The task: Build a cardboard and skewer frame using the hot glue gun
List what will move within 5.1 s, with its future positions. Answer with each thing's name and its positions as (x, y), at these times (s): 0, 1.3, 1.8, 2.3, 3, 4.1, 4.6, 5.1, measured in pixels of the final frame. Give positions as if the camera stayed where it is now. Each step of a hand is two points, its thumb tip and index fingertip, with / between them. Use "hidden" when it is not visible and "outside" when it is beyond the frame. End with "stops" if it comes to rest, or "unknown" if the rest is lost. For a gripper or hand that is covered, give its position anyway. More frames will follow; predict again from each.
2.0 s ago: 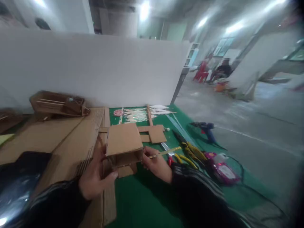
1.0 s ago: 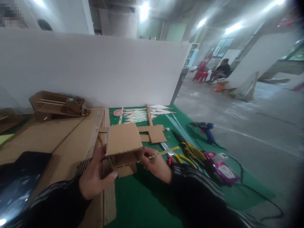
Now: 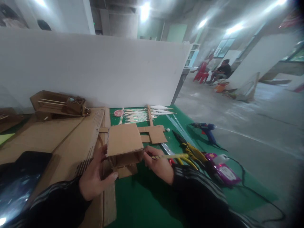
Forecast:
gold drill bit: (169, 156) (147, 173) stops
blue hot glue gun: (207, 130) hidden hidden hidden (139, 193) (211, 182) (213, 144) (214, 128)

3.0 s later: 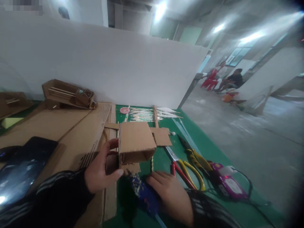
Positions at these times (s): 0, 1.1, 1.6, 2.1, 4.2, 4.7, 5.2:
blue hot glue gun: (145, 194) (226, 195) (226, 155) (226, 137) hidden hidden hidden
right hand: (146, 192)/(147, 188) (203, 197)/(197, 197) unknown

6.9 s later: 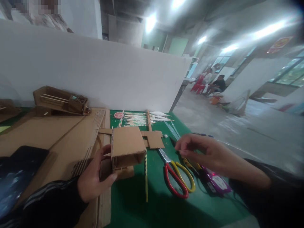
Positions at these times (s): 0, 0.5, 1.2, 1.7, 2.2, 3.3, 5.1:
right hand: (180, 153)/(182, 155) (177, 160)/(179, 162) (159, 156)/(156, 156) (150, 159)/(148, 159) (155, 161)/(154, 163) (153, 159)/(152, 162) (169, 173)/(167, 179)

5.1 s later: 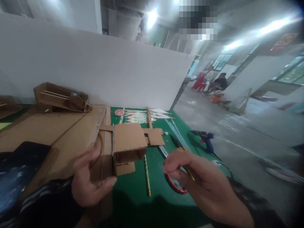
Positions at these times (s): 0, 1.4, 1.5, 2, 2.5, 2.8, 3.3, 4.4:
right hand: (171, 167)/(168, 173) (147, 172)/(146, 177) (145, 172)/(145, 177) (135, 176)/(135, 182) (132, 181)/(130, 185) (130, 181)/(130, 185) (135, 175)/(134, 180) (124, 198)/(120, 196)

